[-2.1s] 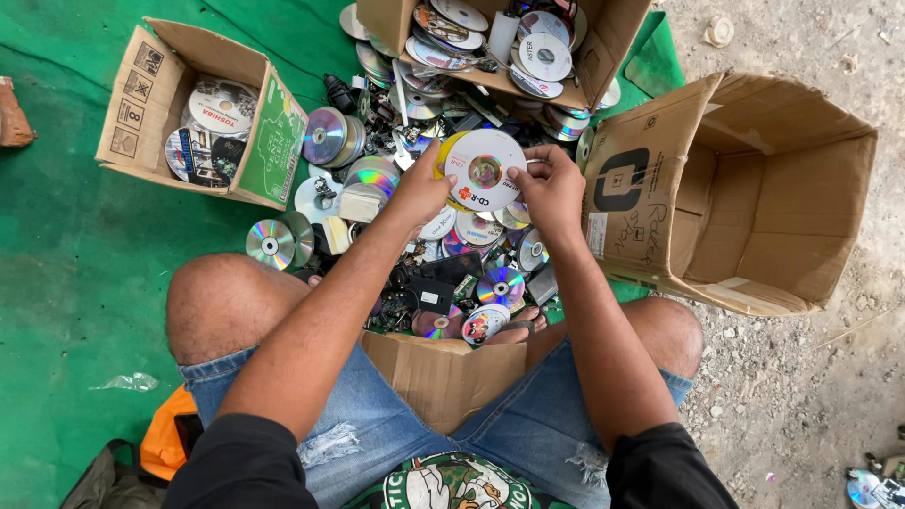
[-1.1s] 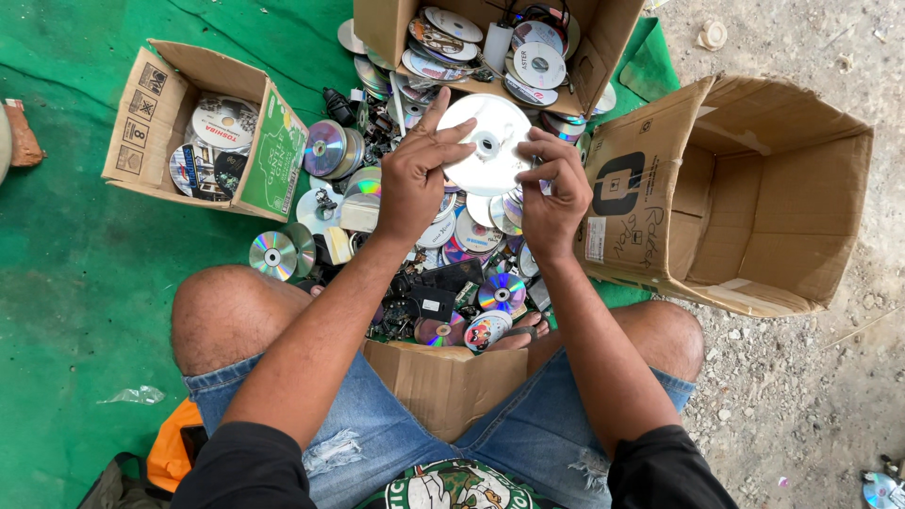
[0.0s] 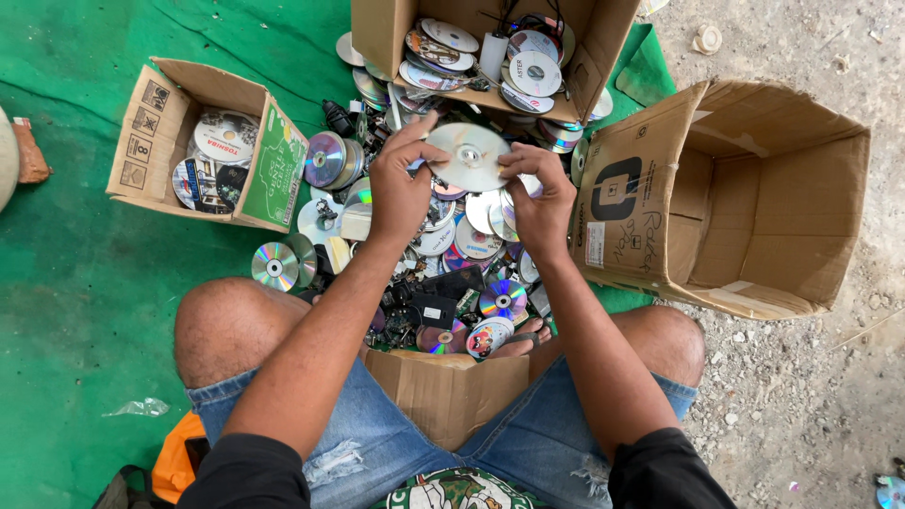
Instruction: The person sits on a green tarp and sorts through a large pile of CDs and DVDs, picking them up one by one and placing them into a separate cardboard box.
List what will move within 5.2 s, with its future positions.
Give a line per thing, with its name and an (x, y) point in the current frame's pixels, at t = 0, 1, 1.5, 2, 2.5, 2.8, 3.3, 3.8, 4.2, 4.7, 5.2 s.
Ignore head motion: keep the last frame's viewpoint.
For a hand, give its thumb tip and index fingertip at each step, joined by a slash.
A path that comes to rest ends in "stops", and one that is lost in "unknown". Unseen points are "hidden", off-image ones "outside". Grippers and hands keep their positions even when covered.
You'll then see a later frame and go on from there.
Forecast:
white CD-R stacked with a yellow disc: (468, 156) (449, 47) stops
white Sony CD-R: hidden hidden (477, 238) (475, 231) (465, 210) (481, 183) (475, 180) (487, 174) (758, 185) (625, 195) (673, 210)
left hand: (438, 156)/(448, 157) (417, 125)/(407, 103) (432, 135)/(426, 118) (432, 134)/(425, 121) (452, 180)/(461, 166) (452, 170)/(459, 168) (446, 157)/(450, 148) (442, 151)/(448, 146) (440, 179)/(437, 174) (442, 219)/(439, 213) (448, 207)/(443, 188)
right hand: (502, 168)/(504, 175) (464, 173)/(466, 168) (487, 230)/(482, 209) (490, 207)/(483, 200) (495, 223)/(504, 190) (502, 202)/(511, 189) (513, 177)/(521, 162) (516, 181)/(534, 148) (770, 210)/(805, 193) (637, 211)/(646, 214) (620, 118)/(604, 111)

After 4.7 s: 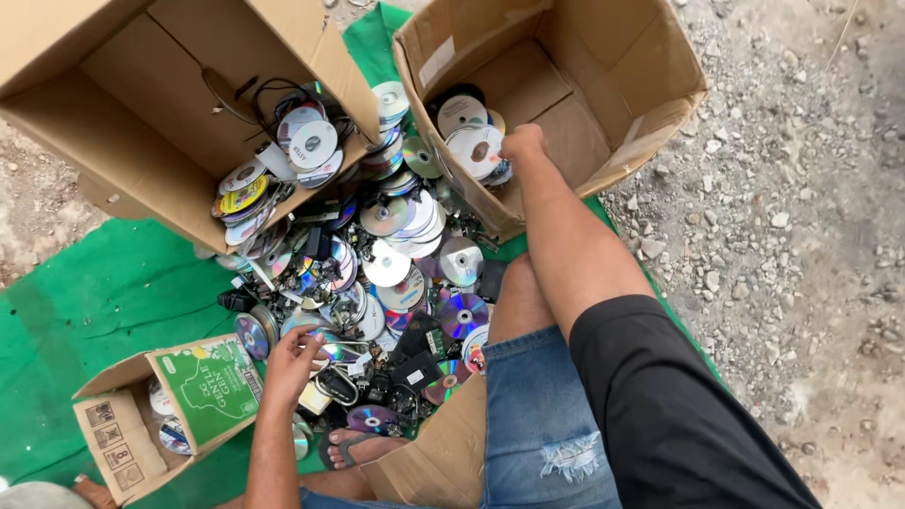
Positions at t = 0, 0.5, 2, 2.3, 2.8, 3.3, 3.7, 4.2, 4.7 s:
photo-printed disc with gold underside: (385, 213) (385, 213) (285, 296) (253, 317) (274, 285) (330, 183) (296, 165) stops
pale blue printed disc: (386, 262) (386, 262) (386, 262) (386, 262) (386, 262) (386, 262) (386, 262) (379, 272) (278, 320)
left hand: (320, 336)/(321, 328) (307, 330)/(300, 313) (237, 319)/(235, 319) (199, 333)/(201, 344) (226, 317)/(222, 312) (192, 326)/(196, 324) (181, 326)/(190, 324) (187, 326)/(196, 325) (263, 316)/(240, 308)
right hand: (497, 153)/(511, 146) (351, 147)/(332, 156) (293, 304)/(279, 307) (272, 315)/(264, 337) (299, 293)/(299, 265) (355, 187)/(365, 177) (374, 237)/(376, 226) (403, 295)/(367, 276) (322, 292)/(291, 278)

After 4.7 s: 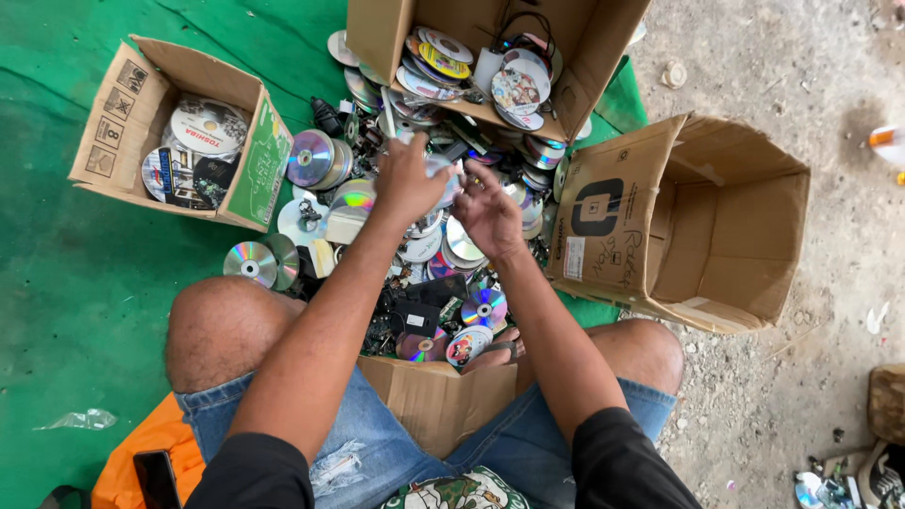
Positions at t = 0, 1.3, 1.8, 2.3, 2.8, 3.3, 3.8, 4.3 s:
pale blue printed disc: (440, 182) (541, 148) (518, 177) (495, 163) (255, 164) (217, 140) stops
gray and navy Grundig disc: hidden (469, 231) (469, 231) (469, 231) (469, 231) (469, 231) (470, 231) (440, 217)
left hand: (452, 172)/(429, 145) (481, 157)/(503, 133) (476, 154)/(484, 163) (455, 135)/(452, 106) (446, 124)/(440, 113) (439, 118)/(424, 102) (450, 141)/(444, 121) (447, 161)/(437, 133)
right hand: (486, 198)/(469, 163) (557, 185)/(560, 187) (562, 196)/(563, 200) (518, 183)/(533, 160) (286, 165)/(293, 147) (365, 182)/(365, 171) (460, 257)/(455, 237) (461, 217)/(464, 189)

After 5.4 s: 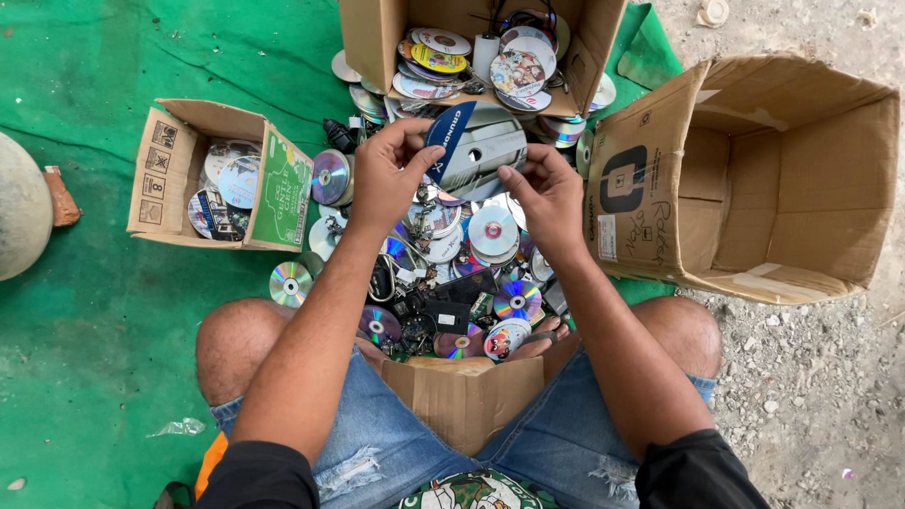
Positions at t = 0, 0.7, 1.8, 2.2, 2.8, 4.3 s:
gray and navy Grundig disc: (475, 151) (474, 131) (443, 34) stops
pink-labeled disc: (492, 230) (492, 230) (483, 241) (456, 186) (476, 167) (638, 179)
left hand: (438, 145)/(435, 123) (408, 141)/(405, 133) (404, 137)/(404, 130) (436, 164)/(425, 143) (438, 152)/(446, 152) (468, 215)/(469, 212)
right hand: (500, 170)/(510, 152) (495, 145)/(498, 141) (474, 265)/(488, 229) (491, 186)/(486, 179) (511, 173)/(510, 173) (639, 200)/(652, 198)

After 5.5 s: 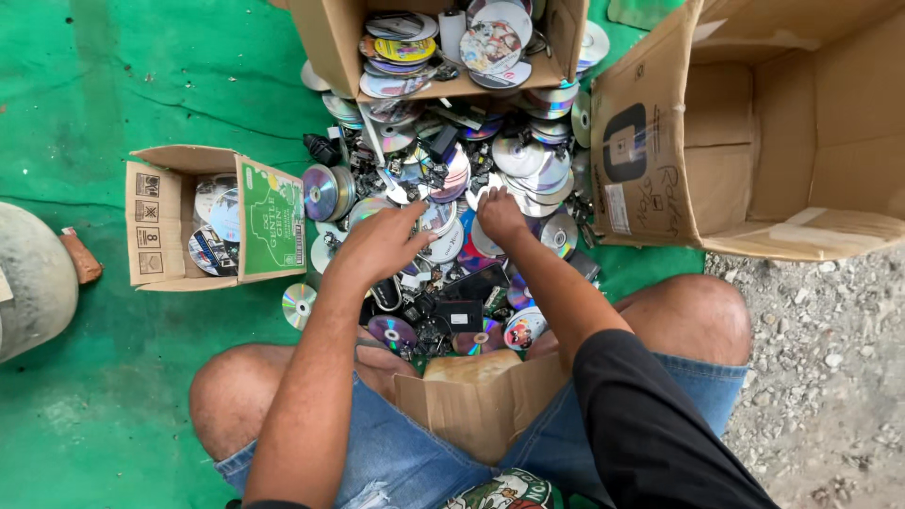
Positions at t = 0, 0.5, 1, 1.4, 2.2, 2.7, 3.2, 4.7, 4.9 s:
turquoise illustrated disc: (488, 194) (443, 184) (444, 154) (437, 146) (158, 200) (237, 232) (224, 221) stops
colorful cartoon disc: hidden hidden hidden hidden hidden hidden (518, 189) (355, 217) (348, 215)
left hand: (428, 234)/(425, 208) (413, 194)/(387, 160) (407, 169)/(403, 159) (402, 165)/(401, 160) (116, 230)/(122, 221) (186, 226)/(176, 221) (336, 198)/(331, 165) (380, 172)/(387, 168) (378, 171)/(386, 173)
right hand: (485, 210)/(485, 194) (475, 181)/(470, 166) (480, 175)/(474, 159) (473, 163)/(471, 143) (458, 185)/(451, 164) (449, 224)/(447, 203) (527, 199)/(534, 176) (448, 189)/(443, 179) (476, 175)/(451, 171)

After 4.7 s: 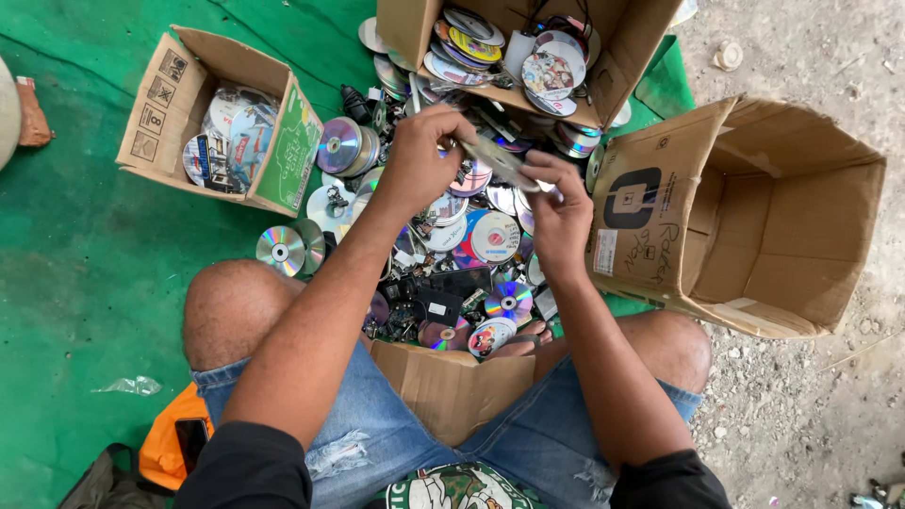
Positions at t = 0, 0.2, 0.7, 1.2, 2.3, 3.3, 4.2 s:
colorful cartoon disc: (499, 161) (512, 154) (495, 145) (553, 105) (550, 69) stops
sky blue disc with purple underside: hidden hidden hidden (538, 177) (532, 192) (525, 160) (750, 174)
left hand: (465, 142)/(479, 140) (478, 137)/(490, 142) (461, 131)/(457, 114) (457, 167)/(445, 152) (462, 186)/(454, 165) (477, 135)/(482, 142) (446, 158)/(447, 150)
right hand: (521, 179)/(522, 168) (554, 175)/(541, 162) (518, 171)/(527, 150) (558, 132)/(564, 127) (507, 204)/(524, 199) (546, 166)/(544, 161) (740, 201)/(753, 194)

